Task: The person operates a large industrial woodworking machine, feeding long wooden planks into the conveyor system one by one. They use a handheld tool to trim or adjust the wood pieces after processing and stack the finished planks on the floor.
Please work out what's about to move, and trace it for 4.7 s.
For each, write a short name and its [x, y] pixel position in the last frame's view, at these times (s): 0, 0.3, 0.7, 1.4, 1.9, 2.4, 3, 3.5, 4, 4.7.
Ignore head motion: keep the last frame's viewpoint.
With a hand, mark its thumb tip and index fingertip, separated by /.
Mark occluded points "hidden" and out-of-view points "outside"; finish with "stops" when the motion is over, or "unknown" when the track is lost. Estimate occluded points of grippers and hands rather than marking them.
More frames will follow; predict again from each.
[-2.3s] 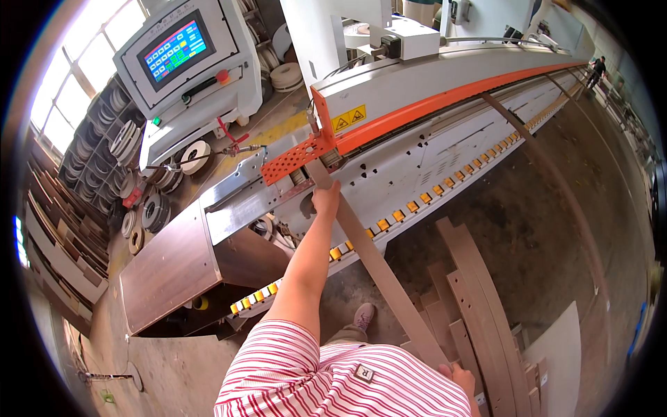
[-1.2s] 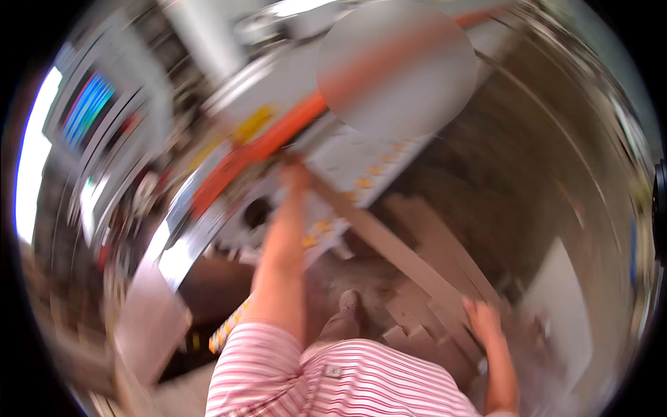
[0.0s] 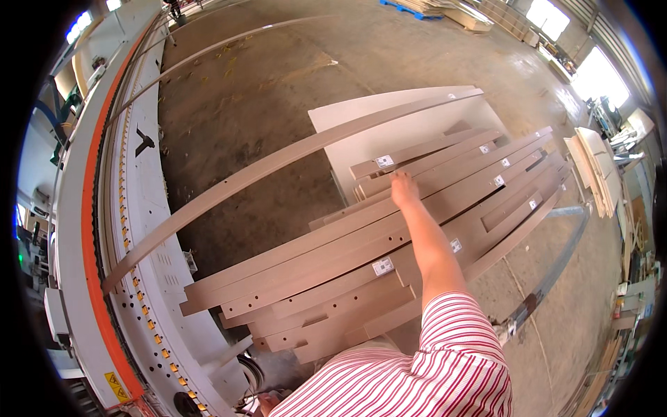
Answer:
narrow brown plank with end hole: [432, 163] [432, 163] [432, 163] [427, 159] [431, 158] [448, 161] [455, 168] [454, 165] [438, 209] outside
narrow brown plank with white label: [417, 152] [417, 152] [420, 149] [419, 149] [422, 152] [438, 159] [412, 211] [407, 221] stops
left hand: [268, 389]/[263, 387] [288, 390]/[285, 389] [305, 392]/[303, 393] [307, 389]/[307, 392] [305, 395]/[306, 400] [306, 390]/[307, 393] [300, 396]/[300, 396] [297, 397]/[297, 400] [295, 374]/[297, 373] [187, 408]/[192, 406]
right hand: [395, 185]/[393, 177] [399, 181]/[391, 171] [395, 175]/[394, 168] [372, 180]/[374, 161] [379, 185]/[380, 168] [400, 213]/[403, 191] [358, 300]/[350, 274] [435, 181]/[427, 176] [411, 257]/[399, 242] [361, 310]/[352, 290]

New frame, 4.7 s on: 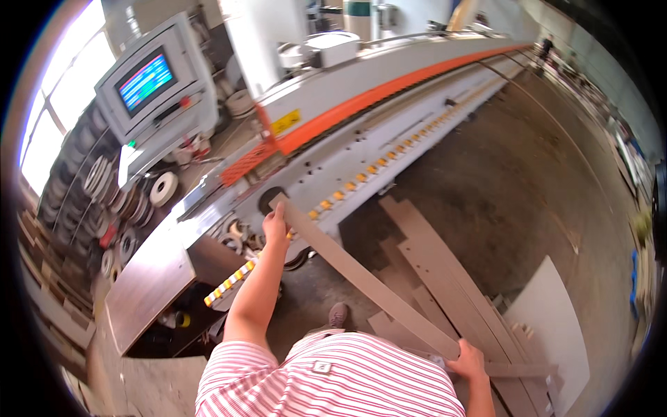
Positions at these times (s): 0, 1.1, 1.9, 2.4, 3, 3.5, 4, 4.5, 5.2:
narrow brown plank with end hole: [365, 281] [320, 223] [498, 75] stops
narrow brown plank with white label: [495, 370] hidden [484, 367] [452, 340] [332, 269] [307, 235] [307, 215] [316, 194] [426, 88]
left hand: [283, 205]/[286, 211] [279, 178]/[284, 184] [340, 233]/[340, 225] [369, 300]/[372, 302] [294, 211]/[298, 211] [277, 184]/[281, 188] [273, 181]/[283, 185] [284, 173]/[293, 178] [315, 174]/[316, 169]
right hand: [441, 359]/[456, 346] [388, 314]/[407, 304] [470, 375]/[475, 357] [430, 347]/[438, 331] [389, 333]/[393, 331] [380, 310]/[392, 317] [386, 288]/[396, 298] [401, 275]/[409, 286] [455, 280]/[464, 272]

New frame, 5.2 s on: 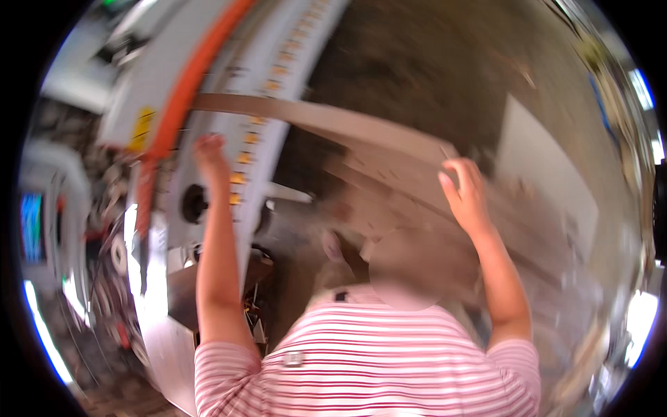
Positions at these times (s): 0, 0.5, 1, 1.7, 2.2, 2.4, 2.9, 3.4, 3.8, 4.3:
long brown wooden plank: hidden [504, 307] [489, 293] [323, 261] [286, 246] [281, 237] [280, 228] [280, 198] [334, 167] outside
left hand: [204, 152]/[202, 145] [342, 268]/[343, 265] [356, 224]/[354, 225] [209, 186]/[210, 190] [190, 186]/[189, 197] [191, 179]/[193, 189] [188, 179]/[187, 193] [196, 157]/[195, 171] [199, 146]/[190, 140] [349, 258]/[349, 252]
right hand: [437, 184]/[443, 170] [449, 300]/[452, 283] [423, 275]/[424, 249] [440, 286]/[445, 281] [413, 252]/[424, 251] [402, 244]/[414, 243] [399, 238]/[413, 238] [407, 212]/[419, 215] [421, 195]/[423, 173] [442, 299]/[443, 283]

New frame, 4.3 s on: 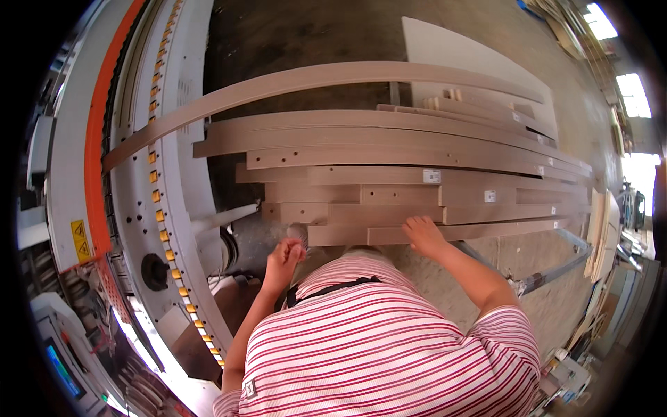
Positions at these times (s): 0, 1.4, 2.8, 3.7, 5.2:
long brown plank with white label: [464, 231] [228, 240] [244, 180] outside outside
medium brown wooden plank: [500, 214] hidden hidden [513, 215] [212, 249]
left hand: [294, 249]/[294, 242] [137, 262]/[142, 255] [125, 223]/[134, 212] [260, 240]/[253, 229] [142, 255]/[149, 253]
right hand: [411, 245]/[405, 229] [361, 229]/[351, 204] [345, 186]/[332, 157] [445, 219]/[446, 207] [328, 214]/[346, 208]

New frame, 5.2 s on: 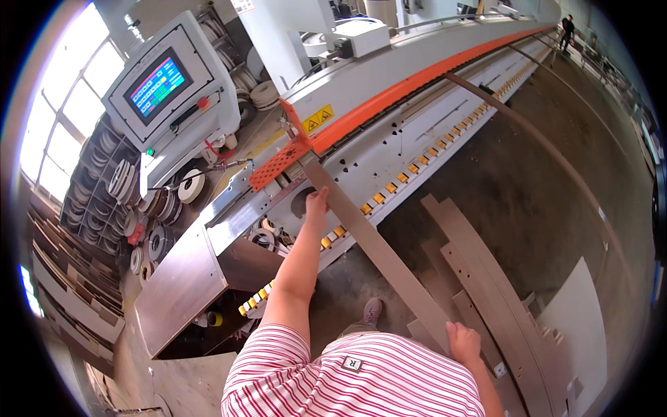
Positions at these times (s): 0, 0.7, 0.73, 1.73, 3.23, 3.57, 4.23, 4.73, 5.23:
medium brown wooden plank: [381, 255] [370, 245] [371, 245] [552, 71] stops
short brown wooden board: [466, 360] [466, 360] [466, 360] [466, 360] [475, 292] [360, 240] [317, 207] [315, 193] [346, 175]
left hand: [324, 186]/[328, 192] [311, 181]/[313, 193] [311, 181]/[313, 193] [364, 194]/[359, 183] [472, 316]/[477, 304] [357, 220]/[359, 222] [313, 195]/[319, 198] [312, 186]/[309, 195] [334, 168]/[330, 179]
right hand: [449, 325]/[454, 334] [428, 291]/[438, 303] [428, 290]/[438, 302] [475, 366]/[484, 357] [503, 281]/[487, 260] [450, 298]/[443, 297] [366, 268]/[364, 255] [372, 235]/[359, 229] [404, 210]/[390, 207]

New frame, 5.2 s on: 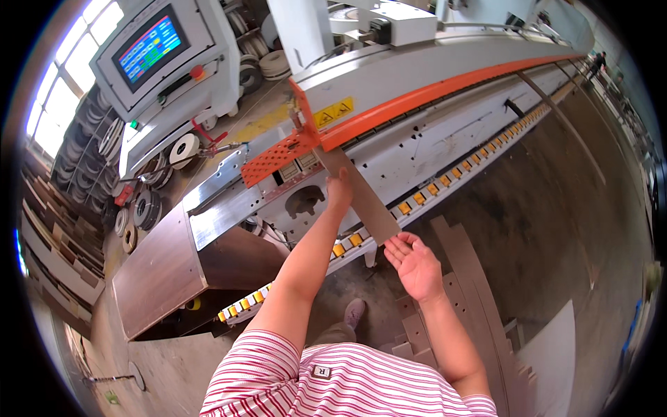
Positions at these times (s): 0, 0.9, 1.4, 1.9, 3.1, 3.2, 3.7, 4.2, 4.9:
short brown wooden board: [360, 196] [533, 101] stops
brown plank with label and hole: hidden [480, 405] [464, 416] [398, 353] [375, 281] [375, 281] [378, 278] [388, 298] [447, 369]
left hand: [340, 168]/[332, 178] [391, 326]/[391, 322] [405, 316]/[408, 315] [322, 210]/[323, 207] [314, 180]/[322, 187] [312, 180]/[323, 187] [314, 180]/[322, 188] [307, 179]/[315, 179] [341, 243]/[331, 224]
right hand: [419, 244]/[402, 236] [453, 347]/[459, 340] [410, 346]/[430, 333] outside/[445, 416] [437, 366]/[445, 374] [436, 368]/[444, 375] [439, 366]/[447, 372] [454, 375]/[458, 384] [494, 411]/outside

